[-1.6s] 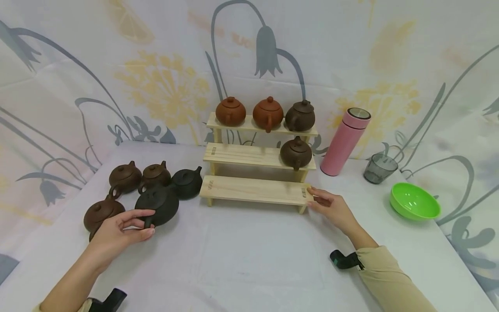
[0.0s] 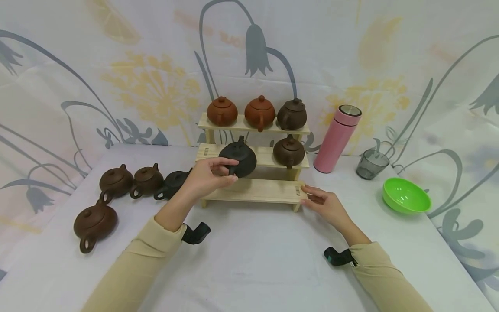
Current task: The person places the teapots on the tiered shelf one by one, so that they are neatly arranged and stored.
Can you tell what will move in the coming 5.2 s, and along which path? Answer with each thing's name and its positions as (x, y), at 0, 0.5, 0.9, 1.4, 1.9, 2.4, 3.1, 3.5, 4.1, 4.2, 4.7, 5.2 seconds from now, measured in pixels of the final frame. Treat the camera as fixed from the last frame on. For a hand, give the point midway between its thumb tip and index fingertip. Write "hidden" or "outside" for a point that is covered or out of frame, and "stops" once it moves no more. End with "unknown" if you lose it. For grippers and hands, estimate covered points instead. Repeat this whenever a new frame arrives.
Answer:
wide black clay teapot: (238, 159) (252, 156) stops
black clay teapot: (176, 183) (176, 183) (176, 183) (176, 183) (176, 183) (176, 183) (179, 186) (178, 189) (178, 193) (178, 193) (172, 179) (175, 164)
left hand: (240, 171) (255, 165) (260, 163) (255, 163) (233, 166) (198, 172) (169, 185) (170, 195) (177, 203) (177, 203) (171, 190) (172, 174)

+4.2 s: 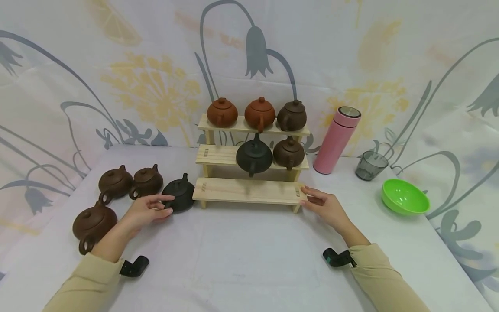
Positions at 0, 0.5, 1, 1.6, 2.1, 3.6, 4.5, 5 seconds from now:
black clay teapot: (179, 194) (172, 180) (176, 164) (200, 156) (215, 155) stops
left hand: (177, 204) (171, 191) (173, 174) (197, 165) (215, 164) (133, 186) (90, 228) (92, 240)

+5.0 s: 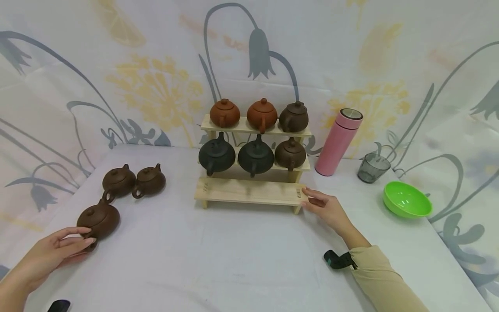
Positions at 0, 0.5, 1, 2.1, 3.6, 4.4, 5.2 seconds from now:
large brown clay teapot: (98, 220) (106, 218) (132, 207) (211, 201) (283, 189) (289, 189) (289, 190)
left hand: (95, 237) (106, 231) (130, 221) (208, 216) (285, 202) (297, 202) (285, 202)

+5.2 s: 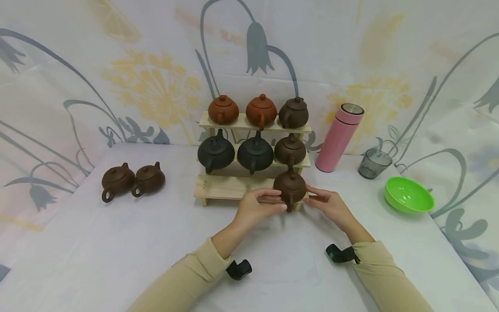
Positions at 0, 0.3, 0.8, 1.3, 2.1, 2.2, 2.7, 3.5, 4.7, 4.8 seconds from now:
small dark brown clay teapot: (150, 179) (150, 179) (150, 179) (150, 179) (150, 178) (150, 179) (150, 182) (160, 180) (225, 196) (231, 194)
left hand: (284, 199) (256, 198) (200, 193) (154, 186) (146, 187) (147, 188) (153, 190) (162, 193) (225, 209) (231, 208)

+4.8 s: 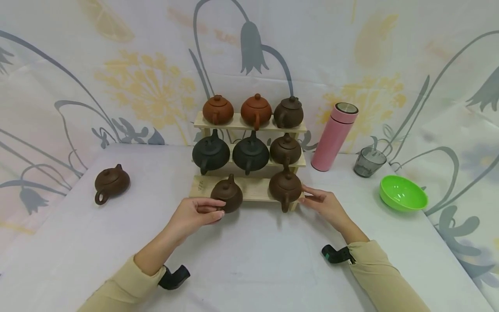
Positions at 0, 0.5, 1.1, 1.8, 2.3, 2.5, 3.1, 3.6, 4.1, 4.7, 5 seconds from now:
small dark brown clay teapot: (227, 195) (248, 190) (252, 186) stops
brown clay teapot: (112, 181) (112, 181) (112, 181) (112, 181) (112, 181) (112, 181) (112, 181) (112, 182) (110, 183) (121, 188) (139, 185)
left hand: (226, 209) (250, 202) (254, 197) (201, 194) (148, 190) (128, 192) (103, 193) (112, 192) (119, 194) (126, 199) (144, 198)

